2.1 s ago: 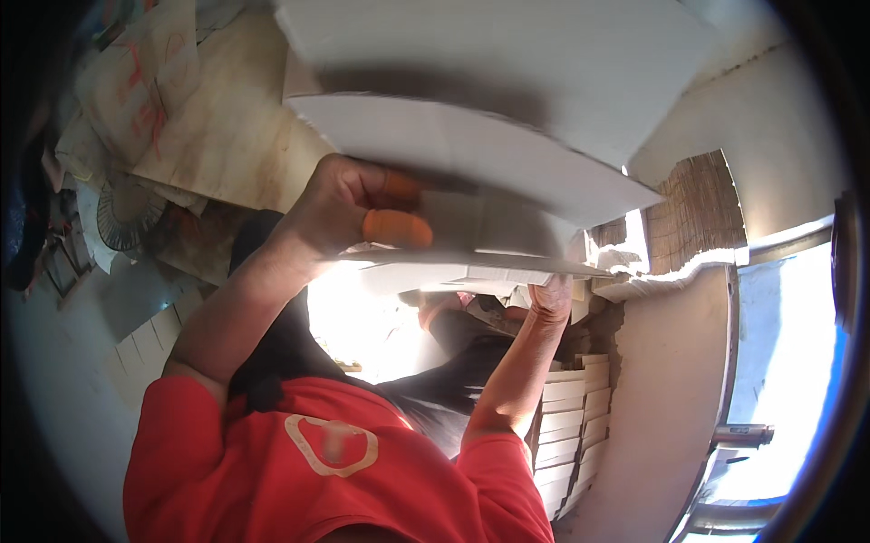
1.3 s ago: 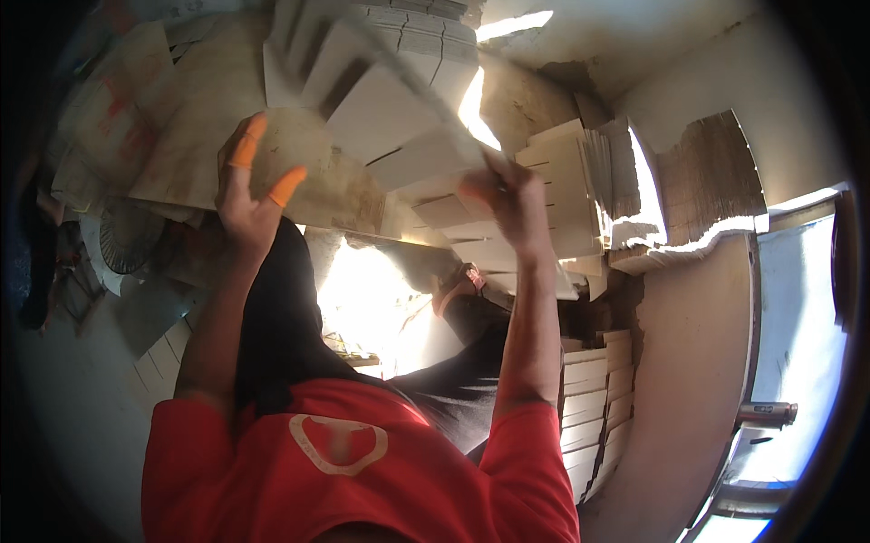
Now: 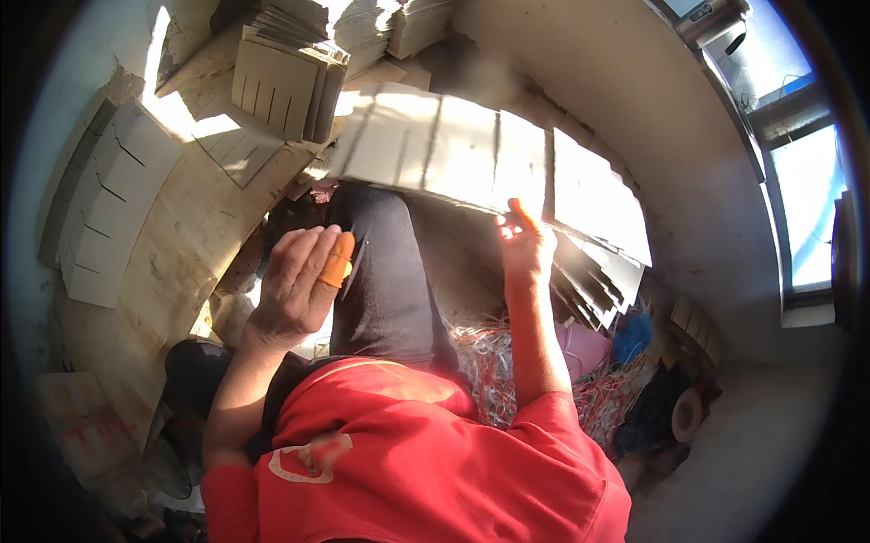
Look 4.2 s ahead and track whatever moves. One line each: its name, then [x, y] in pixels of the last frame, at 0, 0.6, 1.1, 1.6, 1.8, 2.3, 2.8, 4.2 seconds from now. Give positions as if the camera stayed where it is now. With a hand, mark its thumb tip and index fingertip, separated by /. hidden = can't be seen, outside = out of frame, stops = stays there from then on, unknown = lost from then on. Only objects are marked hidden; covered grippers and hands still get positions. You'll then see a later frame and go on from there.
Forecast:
assembled cardboard divider: [489, 163] [418, 140] stops
short slotted cardboard sheet: [276, 84] [276, 84] [276, 84] [276, 84] [279, 72] [222, 7] [150, 82] [150, 126]
long slotted cardboard strip: hidden hidden hidden hidden hidden [106, 218] [106, 218] [131, 238]
left hand: [334, 264]/[340, 238] [257, 284]/[260, 260] [253, 306]/[245, 287] [237, 310]/[222, 294] [220, 305]/[205, 289] [125, 212]/[105, 198] [113, 185]/[110, 175] [168, 195]/[167, 183]
right hand: [520, 210]/[516, 204] [554, 215]/[546, 229] [443, 148]/[449, 146] [308, 84]/[304, 46] [318, 63]/[320, 45] [258, 33]/[277, 8] [190, 102]/[193, 63] [189, 150]/[177, 114]

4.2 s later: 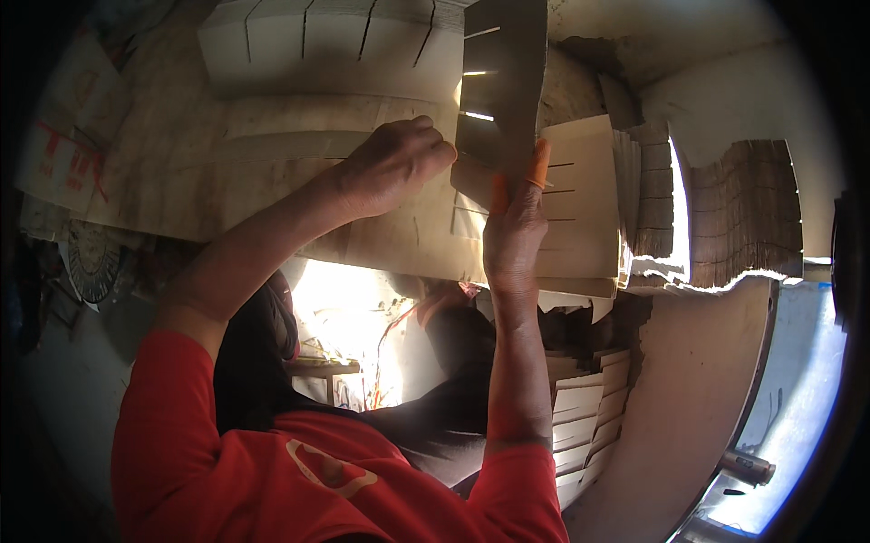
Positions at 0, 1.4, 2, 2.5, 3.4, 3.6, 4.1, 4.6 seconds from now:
short slotted cardboard sheet: [500, 88] [507, 47] [509, 65] [491, 83] [482, 47] [470, 58] [465, 91] [469, 81]
long slotted cardboard strip: [347, 152] [357, 178] [368, 189] [371, 186] [360, 206] stops
long slotted cardboard strip: [333, 54] [320, 70] [332, 87] [332, 116] [348, 151] [344, 161] [354, 167] [346, 166]
long slotted cardboard strip: hidden hidden [329, 33] [329, 33] [316, 47] [306, 56] [324, 77] [344, 96]
left hand: [421, 165]/[438, 160] [388, 55]/[397, 51] [413, 80]/[425, 77] [447, 133]/[444, 114] [380, 36]/[387, 31] [391, 49]/[397, 45] [412, 90]/[419, 87] [382, 37]/outside
right hand: [495, 179]/[538, 144] [500, 177]/[536, 125] [495, 178]/[537, 134] [486, 190]/[514, 140] [485, 173]/[513, 121] [482, 174]/[504, 123] [474, 194]/[494, 141] [480, 190]/[505, 146]

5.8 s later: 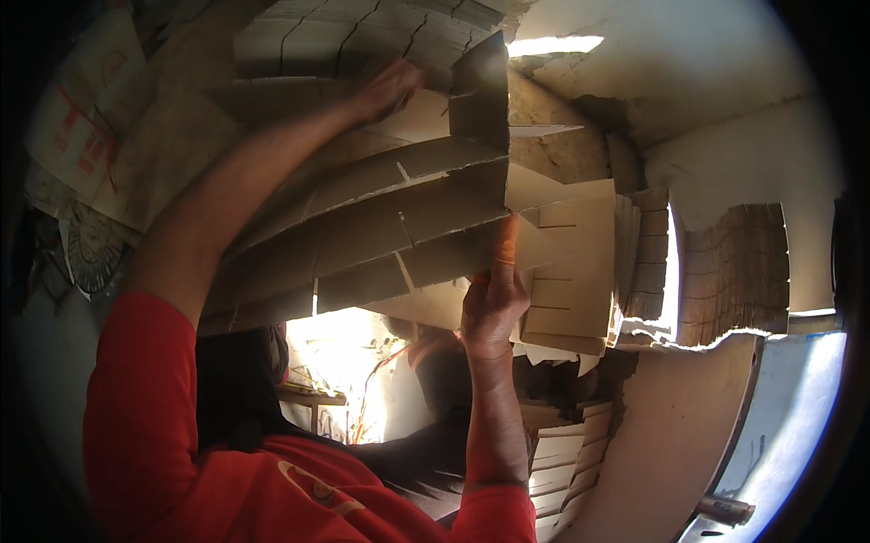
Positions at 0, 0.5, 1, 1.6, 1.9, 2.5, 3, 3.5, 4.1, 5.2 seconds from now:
short slotted cardboard sheet: [480, 143] [461, 188] [461, 205] [449, 214] [429, 209] [419, 197] [429, 198] [440, 210] hidden hidden
long slotted cardboard strip: [370, 282] [358, 262] [356, 264] [337, 249] [322, 239] [316, 235] [322, 233] [333, 247] [329, 242] [285, 244]
long slotted cardboard strip: [364, 231] [351, 228] [359, 223] [336, 204] [322, 195] [311, 195] [317, 191] [334, 207] hidden hidden
long slotted cardboard strip: [364, 179] [349, 191] [368, 188] [338, 165] [321, 158] [311, 155] [318, 153] [337, 169] hidden hidden
long slotted cardboard strip: [340, 106] [347, 143] [380, 159] [353, 138] [338, 129] [317, 123] [323, 122] [332, 139] hidden hidden
short slotted cardboard sheet: hidden hidden [528, 274] [528, 274] [528, 274] [504, 253] [498, 247] [600, 216] [376, 202] [376, 180]
left hand: [411, 91]/[410, 88] [403, 125]/[408, 120] [334, 177]/[359, 155] [309, 155]/[320, 147] [287, 146]/[299, 133] [281, 149]/[297, 131] [283, 149]/[297, 135] [295, 161]/[306, 129] [298, 239]/[296, 230] [303, 182]/[294, 177]
right hand: [493, 263]/[513, 215] [473, 272]/[477, 218] [478, 281]/[490, 241] [487, 283]/[500, 270] [457, 272]/[476, 254] [473, 255]/[514, 250] [481, 243]/[494, 240] [625, 241]/[680, 211] [489, 201]/[524, 112] [455, 197]/[479, 132]

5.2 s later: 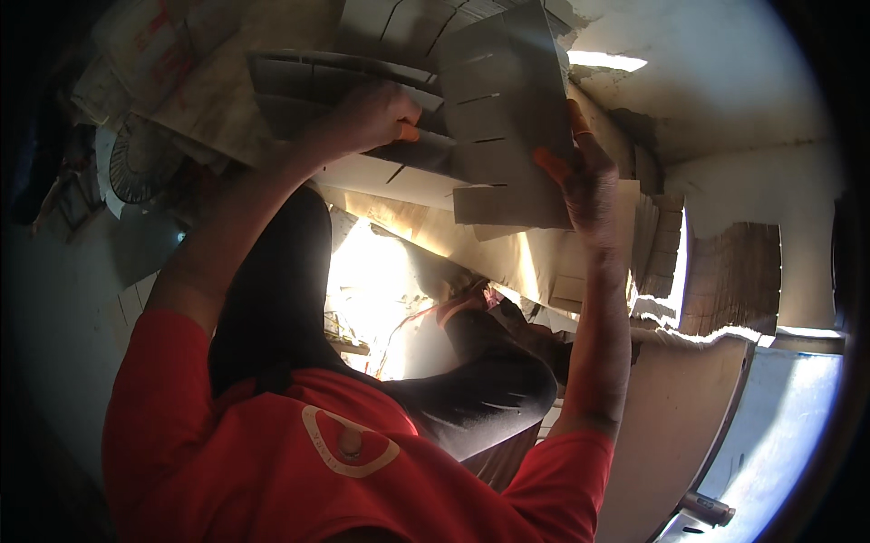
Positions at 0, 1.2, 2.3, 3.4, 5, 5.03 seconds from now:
short slotted cardboard sheet: hidden [504, 218] [515, 172] stops
long slotted cardboard strip: [374, 174] [362, 174] [422, 187] [373, 181] [419, 179] [419, 179]
long slotted cardboard strip: hidden [356, 135] [416, 137] stops
short slotted cardboard sheet: [506, 122] [466, 117] [461, 153] stops
short slotted cardboard sheet: [578, 258] [578, 258] [605, 247] [430, 99] [387, 129] [387, 129]
left hand: [404, 123]/[398, 117] [399, 62]/[410, 55] [409, 142]/[433, 105] [353, 166]/[360, 155] [344, 158]/[355, 142] [345, 158]/[356, 142]
right hand: [538, 154]/[560, 112] [481, 145]/[476, 94] [626, 276]/[636, 279] [487, 133]/[508, 81] [548, 190]/[554, 180] [577, 204]/[585, 197]

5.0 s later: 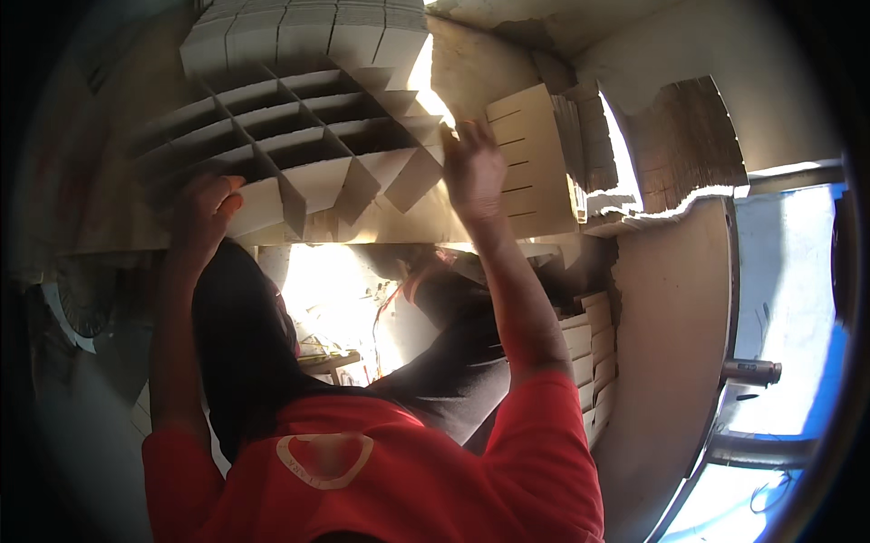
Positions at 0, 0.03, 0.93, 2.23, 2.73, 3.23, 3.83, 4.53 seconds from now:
short slotted cardboard sheet: [530, 160] [530, 160] [593, 132] [225, 122] [217, 116] [213, 132] [216, 152] hidden
left hand: [238, 200]/[241, 181] [239, 200]/[242, 180] [235, 202]/[235, 166] [205, 212]/[205, 193] [203, 213]/[200, 199] [206, 208]/[207, 195] [207, 206]/[207, 192] [212, 170]/[227, 102]
right hand: [443, 139]/[444, 128] [481, 140]/[486, 129] [602, 165]/[609, 171] [236, 120]/[228, 63] [229, 117]/[215, 71] [216, 140]/[206, 119] [193, 129]/[186, 122] [265, 160]/[296, 120]

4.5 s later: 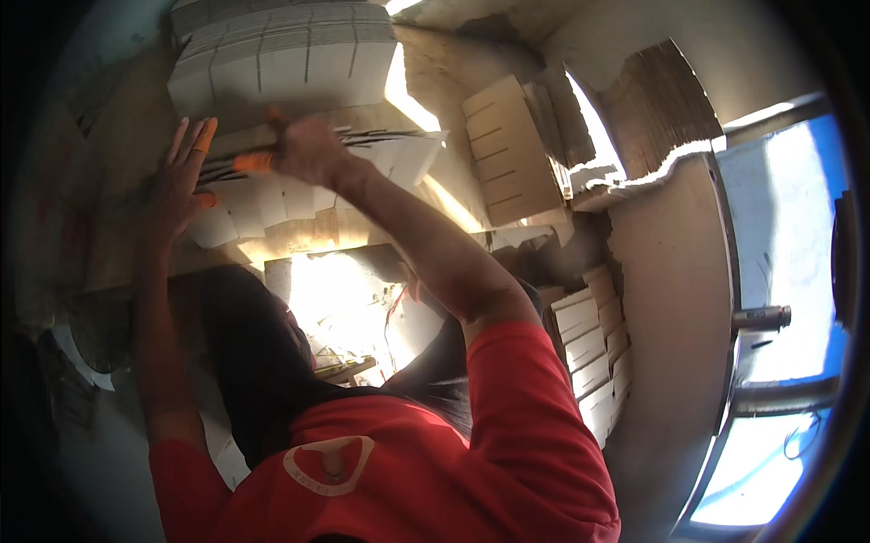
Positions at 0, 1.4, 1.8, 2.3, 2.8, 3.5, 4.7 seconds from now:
left hand: [209, 196]/[215, 131] outside/[664, 516] outside outside outside outside [558, 157]/[535, 119]
right hand: [258, 180]/[282, 139] [647, 354]/[656, 347] [592, 319]/[599, 304] [547, 282]/[549, 275] [535, 270]/[539, 261] [605, 205]/[615, 194] [663, 132]/[683, 145]

